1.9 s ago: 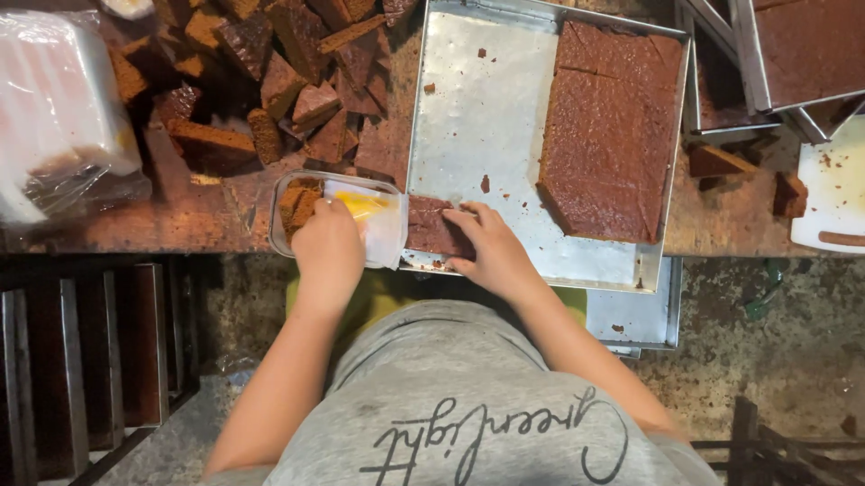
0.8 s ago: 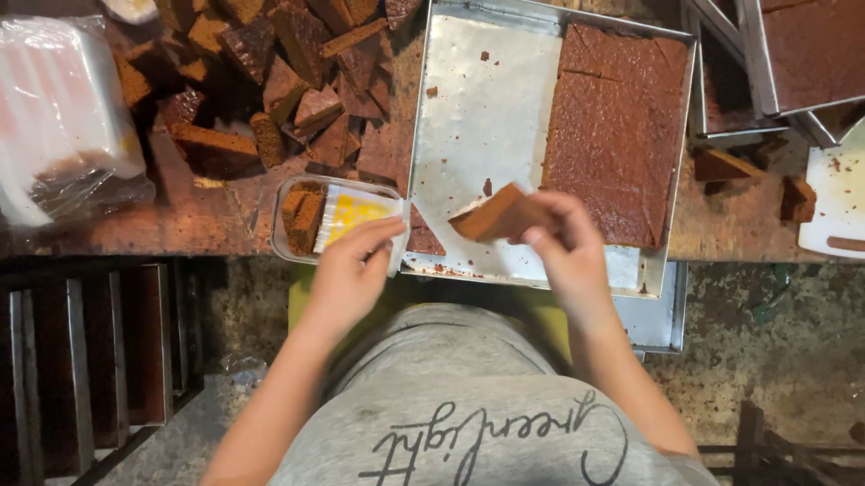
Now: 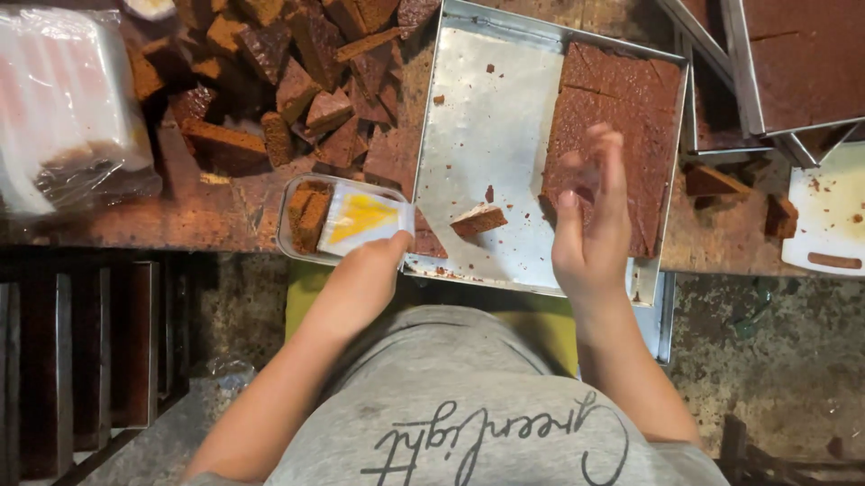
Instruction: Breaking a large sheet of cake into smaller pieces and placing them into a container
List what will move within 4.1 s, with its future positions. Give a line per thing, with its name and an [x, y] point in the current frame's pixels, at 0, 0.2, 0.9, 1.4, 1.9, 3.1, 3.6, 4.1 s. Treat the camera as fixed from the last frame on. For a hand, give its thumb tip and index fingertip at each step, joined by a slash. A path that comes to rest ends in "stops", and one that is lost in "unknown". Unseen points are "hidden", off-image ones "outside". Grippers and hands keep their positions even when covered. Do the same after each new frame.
triangular cake piece: [477, 220] [474, 225] [444, 229] hidden hidden hidden hidden hidden
triangular cake piece: hidden hidden hidden hidden hidden [578, 226] [441, 223] [483, 209]
left hand: [392, 266]/[405, 252] [396, 249]/[399, 247] [444, 282]/[478, 252] [395, 251]/[401, 244] [414, 254]/[435, 209] [405, 217]/[399, 218] [398, 236]/[404, 223] [393, 239]/[407, 223]
right hand: [575, 196]/[610, 136] [479, 206]/[494, 204] [459, 252]/[441, 242] [430, 255]/[415, 213] [447, 265]/[422, 241] [620, 210]/[653, 212] [459, 202]/[462, 177] [503, 228]/[497, 204]

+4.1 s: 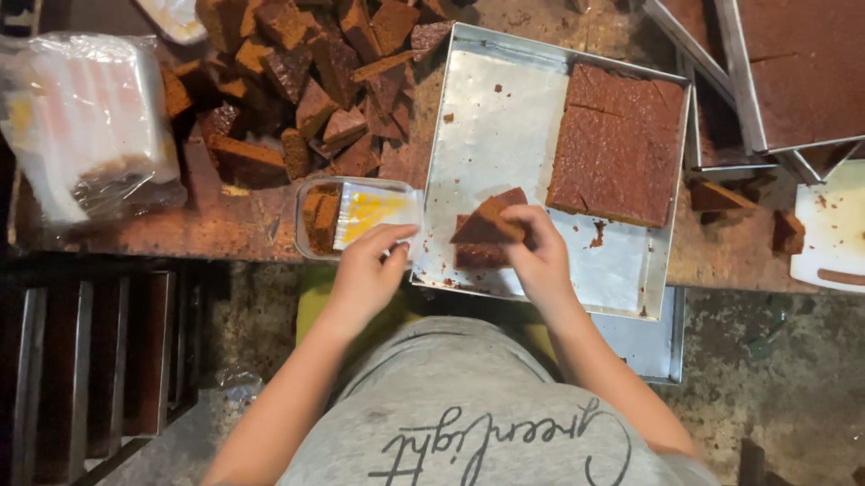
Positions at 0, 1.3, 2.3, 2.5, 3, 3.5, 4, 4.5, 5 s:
triangular cake piece: [478, 252] [474, 229] [481, 247] [518, 216] [481, 248] hidden hidden hidden hidden
triangular cake piece: hidden hidden [497, 222] [497, 222] [497, 222] [497, 222] [494, 226] [466, 248] [486, 230]
left hand: [403, 247]/[417, 232] [418, 245]/[418, 236] [427, 257]/[455, 217] [425, 236]/[418, 228] [456, 256]/[479, 213] [424, 241]/[423, 219] [393, 234]/[382, 222] [443, 259]/[469, 209] [490, 296]/[536, 272]
right hand: [510, 239]/[504, 215] [469, 270]/[472, 248] [506, 258]/[490, 230] [546, 241]/[530, 207] [492, 269]/[476, 236] [579, 183]/[584, 138] [489, 248]/[496, 210] [485, 271]/[460, 245] [497, 267]/[463, 210]

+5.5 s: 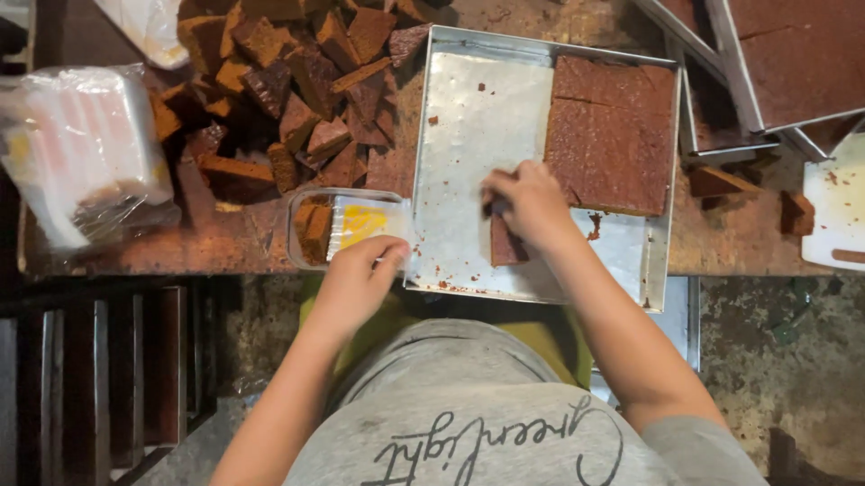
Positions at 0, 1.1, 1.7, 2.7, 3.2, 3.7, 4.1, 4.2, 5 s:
triangular cake piece: [506, 246] [501, 235] [501, 226] hidden hidden hidden hidden hidden hidden
triangular cake piece: hidden hidden hidden hidden hidden [483, 157] [459, 227] [461, 219] [477, 263]
left hand: [403, 250]/[406, 248] [412, 252]/[398, 249] [402, 247]/[398, 241] [472, 273]/[489, 247] [473, 280]/[479, 261] [474, 282]/[471, 274] [470, 280]/[476, 267] [441, 255]/[457, 239] [387, 252]/[391, 243]
right hand: [505, 210]/[491, 191] [501, 267]/[486, 241] [504, 248]/[505, 205] [617, 143]/[639, 88] [543, 93]/[588, 62] [478, 198]/[488, 139] [462, 251]/[454, 199] [462, 245]/[452, 196] [468, 276]/[471, 254]

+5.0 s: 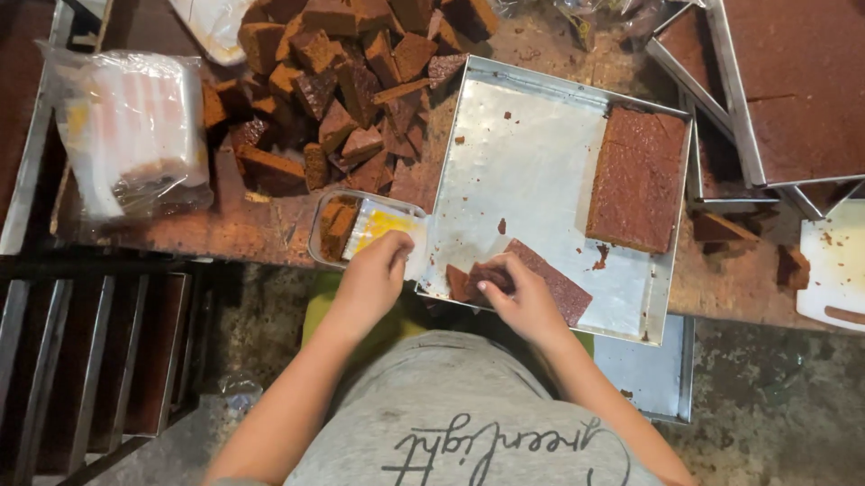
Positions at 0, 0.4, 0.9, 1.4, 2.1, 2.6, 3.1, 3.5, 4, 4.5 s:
triangular cake piece: [489, 277] [450, 258] hidden hidden hidden hidden hidden hidden hidden hidden
triangular cake piece: [459, 283] [459, 283] [459, 283] [478, 261] hidden hidden hidden hidden hidden hidden
triangular cake piece: [522, 257] [522, 257] [522, 257] [498, 254] [468, 251] [477, 243] hidden hidden hidden hidden
triangular cake piece: hidden hidden hidden hidden hidden hidden [514, 261] [507, 245] [461, 232] hidden
triangular cake piece: hidden hidden hidden hidden hidden hidden hidden hidden [503, 236] [468, 235]
clear plastic wrapper: hidden hidden hidden hidden [378, 273] [479, 253] hidden hidden hidden hidden
clear plastic wrapper: hidden hidden hidden hidden hidden hidden hidden [409, 228] [471, 257] hidden
left hand: [406, 255]/[410, 248] [428, 279]/[450, 245] [418, 266]/[417, 238] [424, 268]/[422, 256] [394, 279]/[396, 283] [466, 309]/[502, 301] [411, 259]/[412, 260] [411, 257]/[431, 238] [509, 322]/[542, 297] [372, 230]/[378, 184]
right hand: [479, 288]/[484, 267] [469, 280]/[454, 255] [538, 221]/[589, 162] [479, 275]/[480, 238] [488, 263]/[474, 249] [480, 264]/[479, 254] [510, 293]/[509, 241] [507, 256]/[526, 231] [478, 257]/[469, 219] [461, 246]/[480, 210]

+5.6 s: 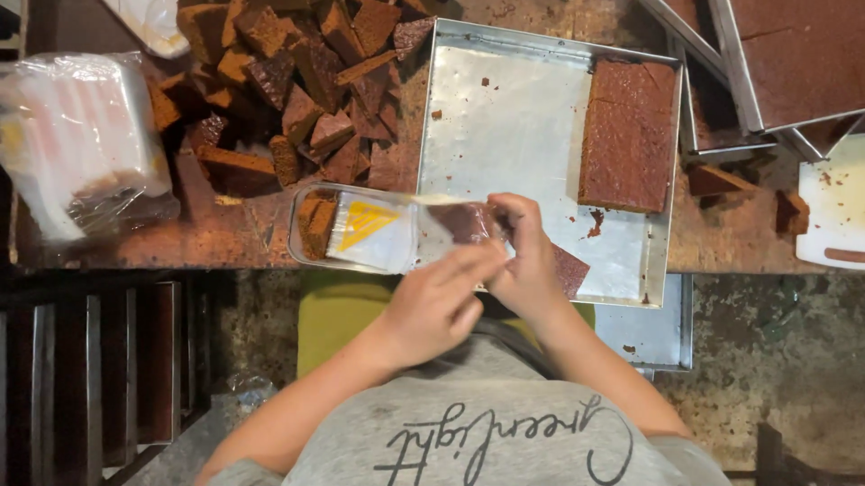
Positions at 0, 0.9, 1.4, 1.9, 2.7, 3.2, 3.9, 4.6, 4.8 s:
triangular cake piece: hidden [479, 230] [446, 263] [587, 209] hidden hidden hidden hidden hidden
triangular cake piece: [570, 271] [570, 271] [570, 271] [570, 271] [520, 241] [507, 260] hidden hidden hidden
triangular cake piece: hidden hidden hidden hidden hidden hidden [504, 223] [448, 246] [447, 225]
clear plastic wrapper: hidden [397, 241] [438, 247] [585, 208] hidden hidden hidden hidden hidden
clear plastic wrapper: hidden hidden hidden hidden [413, 228] [510, 248] hidden hidden hidden
left hand: [475, 291]/[508, 256] [396, 249]/[396, 243] [423, 263]/[446, 221] [415, 243]/[422, 233] [412, 261]/[435, 245] [445, 273]/[467, 250] [407, 241]/[426, 231] [422, 258]/[443, 210] [456, 267]/[485, 228]
right hand: [483, 237]/[496, 198] [477, 253]/[467, 211] [452, 274]/[436, 249] [586, 222]/[577, 210] [542, 245]/[558, 225] [530, 250]/[510, 239] [536, 229]/[524, 212] [461, 263]/[448, 238] [475, 249]/[476, 236]

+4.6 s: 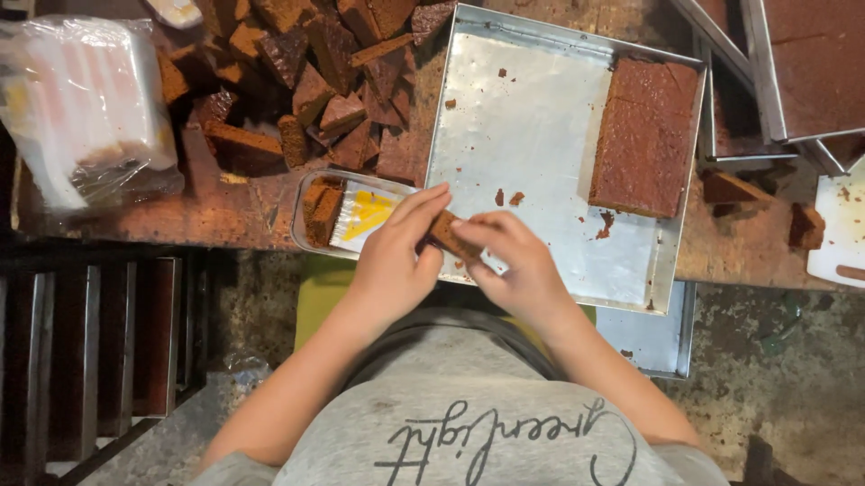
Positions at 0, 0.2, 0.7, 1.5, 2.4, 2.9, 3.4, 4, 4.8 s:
large brown cake sheet: [645, 136] [645, 136] [640, 130] [657, 162] stops
triangular cake piece: [453, 236] [453, 215] hidden hidden hidden hidden hidden hidden hidden
triangular cake piece: hidden hidden hidden [460, 218] [491, 219] [499, 134] hidden hidden hidden
triangular cake piece: hidden hidden hidden hidden [474, 181] [474, 181] [460, 208] [418, 226] hidden
clear plastic wrapper: hidden hidden hidden hidden [408, 225] [509, 154] hidden hidden hidden
left hand: [426, 247]/[450, 199] [460, 259]/[492, 220] [477, 270]/[502, 245] [490, 277]/[494, 270] [398, 244]/[417, 229] [417, 229]/[419, 208] [414, 253]/[414, 247] [405, 241]/[422, 197] [399, 245]/[406, 238]
right hand: [465, 254]/[453, 229] [479, 241]/[482, 228] [669, 89]/[687, 62] [456, 227]/[467, 151] [492, 231]/[505, 197] [515, 185]/[516, 190] [458, 217]/[457, 191] [460, 258]/[428, 232] [480, 207]/[479, 175]

